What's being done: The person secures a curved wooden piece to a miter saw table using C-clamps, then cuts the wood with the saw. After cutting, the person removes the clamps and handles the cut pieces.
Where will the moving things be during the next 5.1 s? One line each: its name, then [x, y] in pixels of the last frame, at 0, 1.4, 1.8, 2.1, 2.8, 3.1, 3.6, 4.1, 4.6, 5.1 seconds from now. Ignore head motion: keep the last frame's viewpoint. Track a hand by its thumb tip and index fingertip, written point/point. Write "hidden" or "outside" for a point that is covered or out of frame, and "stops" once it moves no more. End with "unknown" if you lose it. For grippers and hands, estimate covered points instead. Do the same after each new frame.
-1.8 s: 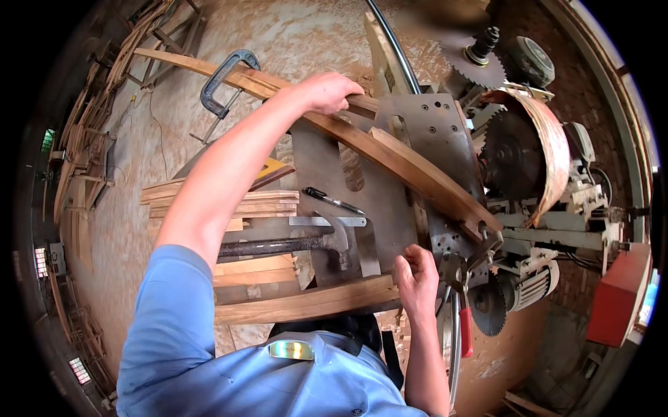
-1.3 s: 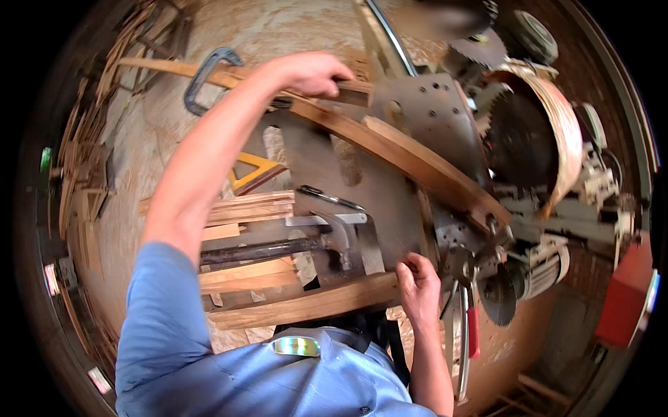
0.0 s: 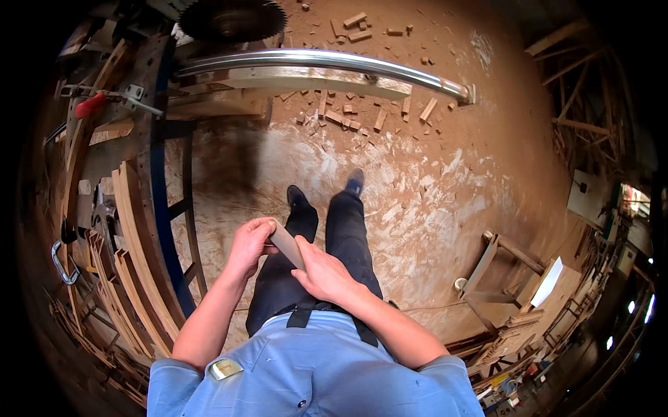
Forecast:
flat dark wooden strip: [286, 244] [443, 207] [468, 162] [472, 143] [495, 152] [495, 149] [496, 143] [480, 134] [509, 96] hidden
small light wooden block: hidden hidden hidden hidden [356, 78] [358, 65] [409, 67] [501, 90] [528, 133] [368, 308]
left hand: [271, 223]/[275, 220] [450, 217]/[439, 201] [485, 191]/[479, 175] [499, 98]/[493, 89] [365, 83]/[354, 80] [360, 69]/[351, 63] [409, 69]/[408, 68] [500, 88]/[490, 87] [532, 146]/[513, 114] [338, 331]/[332, 300]
right hand: [295, 273]/[300, 238] [439, 227]/[436, 221] [456, 181]/[452, 180] [470, 154]/[468, 155] [492, 162]/[489, 159] [501, 157]/[497, 150] [494, 151]/[491, 146] [486, 141]/[485, 147] [517, 127]/[515, 107] [385, 306]/[352, 277]

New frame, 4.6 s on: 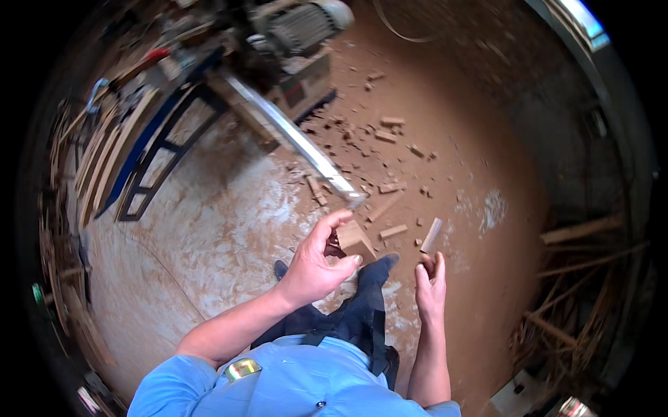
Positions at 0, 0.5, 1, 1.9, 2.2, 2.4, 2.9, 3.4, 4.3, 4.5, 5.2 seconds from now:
small light wooden block: [355, 242] [155, 242] [121, 203] [123, 127] [114, 93] [122, 75] [149, 63] [154, 67] stops
left hand: [357, 260]/[352, 217] [133, 235]/[148, 225] [121, 202]/[129, 202] [114, 138]/[113, 124] [109, 99]/[111, 89] [116, 81]/[119, 73] [142, 67]/[147, 60] [149, 65]/[153, 64] [151, 62]/[154, 65] stops
right hand: [416, 266]/[436, 252] [160, 253]/[165, 225] [121, 216]/[110, 182] [126, 130]/[131, 124] [141, 83]/[149, 75] [155, 71]/[162, 58] [175, 50]/[186, 39] stops

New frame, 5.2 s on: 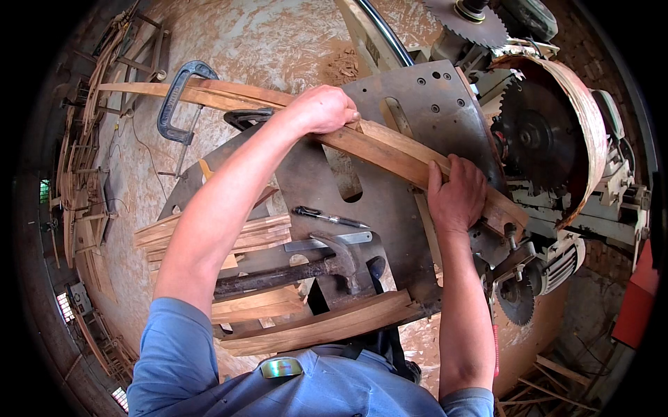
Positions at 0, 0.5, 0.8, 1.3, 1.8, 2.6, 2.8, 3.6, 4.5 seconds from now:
small light wooden block: [352, 123] [351, 122] [349, 122] [354, 121] [314, 116] hidden hidden hidden hidden
left hand: [355, 114]/[352, 114] [353, 120]/[352, 107] [336, 153]/[350, 109] [334, 146]/[354, 108] [226, 269]/[214, 238] [316, 371]/[334, 365] [319, 364]/[333, 358] [287, 363]/[295, 357] [232, 382]/[239, 379]
right hand: [433, 164]/[453, 157] [433, 164]/[453, 158] [435, 163]/[453, 157] [437, 163]/[456, 152] [394, 223]/[401, 206] [317, 371]/[318, 360] [277, 380]/[279, 370] [217, 348]/[222, 341] [181, 359]/[184, 352]

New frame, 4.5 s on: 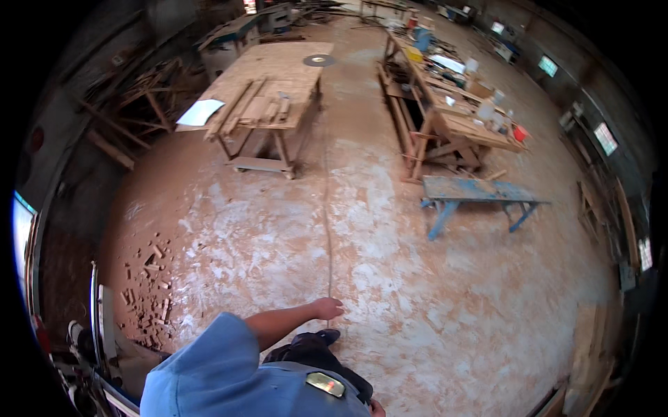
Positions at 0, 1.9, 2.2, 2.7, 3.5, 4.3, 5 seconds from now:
left hand: [341, 313]/[338, 306] [547, 292]/[546, 291] [543, 305]/[539, 302] [597, 299]/[596, 299] [596, 301]/[594, 298] [608, 326]/[607, 325] [609, 367]/[608, 367]
right hand: [370, 398]/[369, 396] [569, 346]/[565, 347] [574, 348]/[570, 350] [594, 335]/[591, 336] [612, 332]/[609, 334] [613, 356]/[611, 358] [611, 378]/[609, 379]

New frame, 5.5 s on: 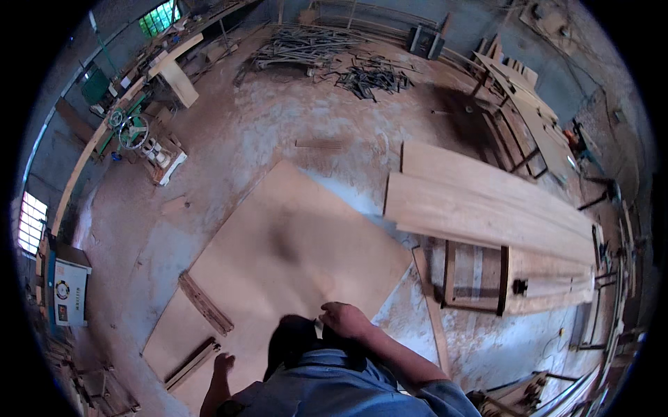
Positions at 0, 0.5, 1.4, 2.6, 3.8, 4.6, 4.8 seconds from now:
black C-clamp: hidden hidden hidden [362, 85] [367, 84] [377, 63] [375, 90]
left hand: [242, 352]/[241, 354] [243, 247]/[241, 250] [330, 107]/[325, 105] [348, 77]/[334, 80] [340, 76]/[329, 79] [333, 55]/[334, 60] [314, 57]/[315, 58]
right hand: [328, 318]/[330, 308] [320, 184]/[324, 186] [366, 83]/[366, 90] [362, 86]/[365, 90] [370, 87]/[372, 89] [372, 62]/[370, 66] [358, 84]/[356, 91]

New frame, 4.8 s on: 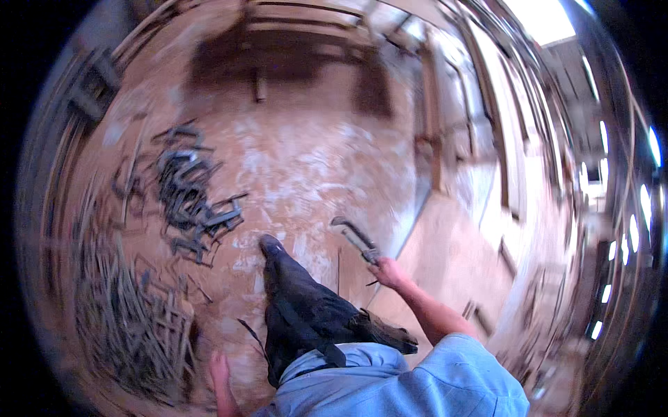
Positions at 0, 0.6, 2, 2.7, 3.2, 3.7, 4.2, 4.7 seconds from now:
black C-clamp: [356, 238] [409, 349] hidden hidden hidden hidden hidden [557, 143]
left hand: [225, 355]/[222, 352] [233, 224]/[228, 214] [535, 217]/[532, 213] [556, 211]/[555, 210] [558, 198]/[555, 196] [558, 176]/[556, 174] [538, 151]/[535, 150] [541, 134]/[538, 134]
right hand: [368, 269]/[376, 269] [404, 354]/[400, 359] [502, 285]/[501, 286] [527, 252]/[527, 252] [541, 235]/[539, 236] [551, 222]/[549, 223] [545, 179]/[543, 182] [559, 148]/[558, 149]

